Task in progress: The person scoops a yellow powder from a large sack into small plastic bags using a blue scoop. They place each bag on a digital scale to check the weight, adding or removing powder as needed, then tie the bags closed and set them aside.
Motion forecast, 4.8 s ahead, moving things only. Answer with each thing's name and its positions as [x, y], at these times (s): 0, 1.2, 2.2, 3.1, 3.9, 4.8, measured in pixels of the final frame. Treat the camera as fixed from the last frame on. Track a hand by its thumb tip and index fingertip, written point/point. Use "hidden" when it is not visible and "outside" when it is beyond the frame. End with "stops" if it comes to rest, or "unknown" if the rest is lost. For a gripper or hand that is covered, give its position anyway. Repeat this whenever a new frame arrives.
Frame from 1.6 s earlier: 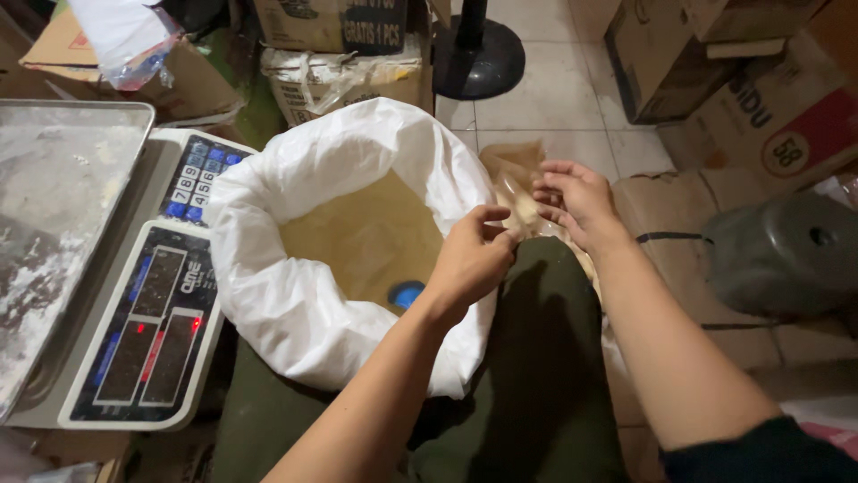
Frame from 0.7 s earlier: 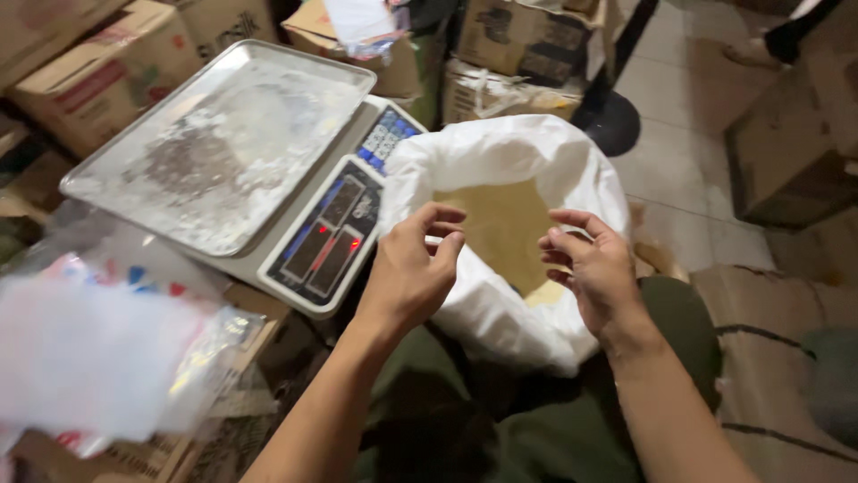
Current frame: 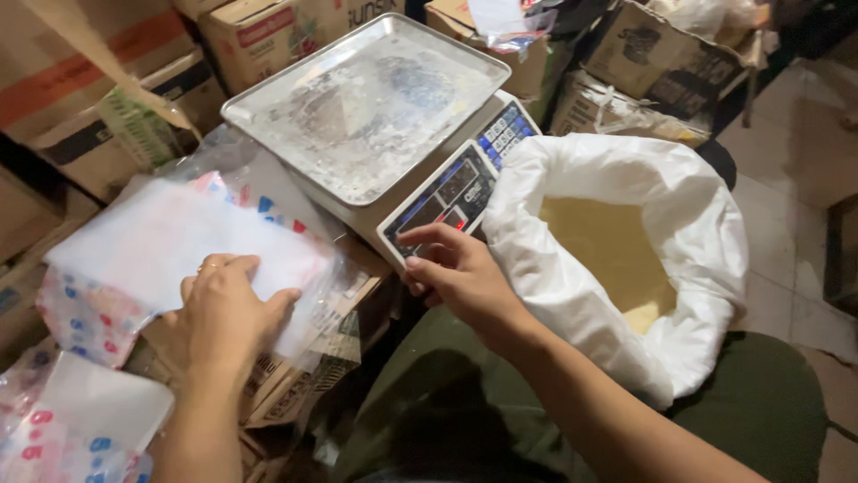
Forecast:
small clear plastic bag: hidden [286, 302] [287, 283] [339, 239] [445, 210] [510, 190]
left hand: [298, 295]/[256, 263] [260, 281]/[249, 284] [283, 228]/[261, 240] [295, 211]/[306, 213] [451, 207]/[404, 189] [495, 197]/[514, 165]
right hand: [410, 265]/[401, 244] [323, 268]/[316, 265] [282, 248]/[298, 249] [384, 208]/[379, 215] [511, 170]/[500, 163] [612, 216]/[606, 205]

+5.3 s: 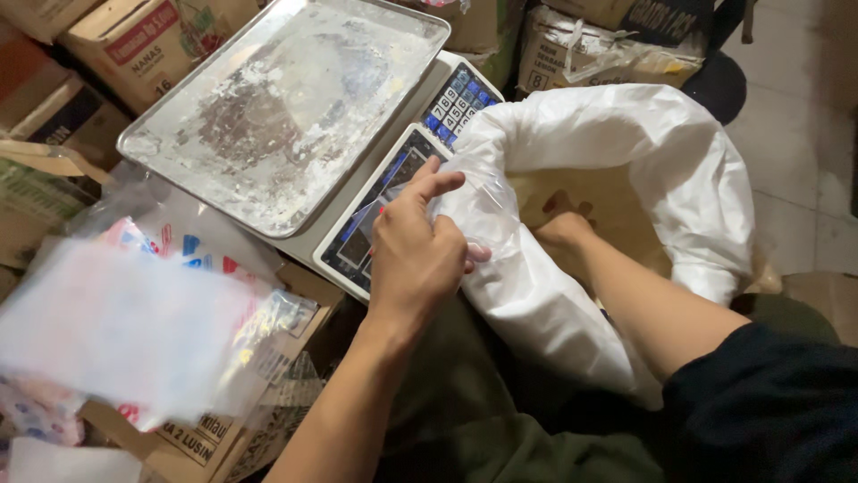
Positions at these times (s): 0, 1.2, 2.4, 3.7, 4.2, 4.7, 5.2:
small clear plastic bag: [463, 212] [491, 203] [495, 203] [513, 228] [513, 231] [512, 251] [547, 234]
clear plastic scooping container: hidden hidden hidden [565, 245] [577, 230] [631, 171] [678, 148]
left hand: [439, 224]/[457, 182] [457, 211]/[478, 175] [460, 217]/[479, 172] [466, 234]/[495, 184] [477, 241]/[507, 181] [547, 195]/[561, 200] [584, 166]/[599, 172]
right hand: [521, 233]/[552, 205] [532, 227]/[582, 168] [533, 258]/[538, 205] [599, 253]/[589, 249] [624, 249]/[602, 216] [704, 175]/[675, 136] [717, 105]/[740, 82]

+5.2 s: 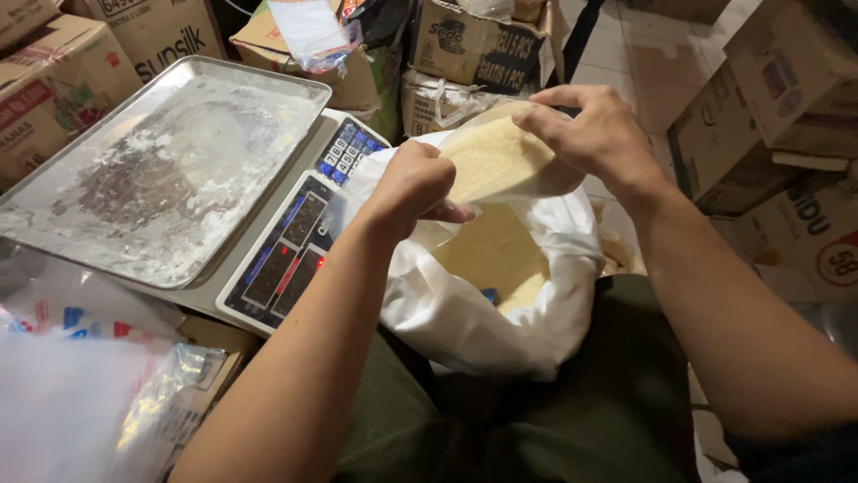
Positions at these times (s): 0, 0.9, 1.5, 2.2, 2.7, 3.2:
small clear plastic bag: [429, 239] [447, 230] [454, 222] [473, 215] [480, 213] [483, 220]
clear plastic scooping container: [507, 154] [531, 124] [534, 98] [547, 80] stops
left hand: [443, 178]/[459, 182] [467, 145]/[492, 151] [463, 131]/[492, 121] [467, 132]/[496, 84] [470, 139]/[488, 75] [471, 146]/[482, 85]
right hand: [521, 120]/[538, 104] [513, 85]/[558, 33] [508, 56]/[559, 11] [523, 19]/[601, 3] unknown

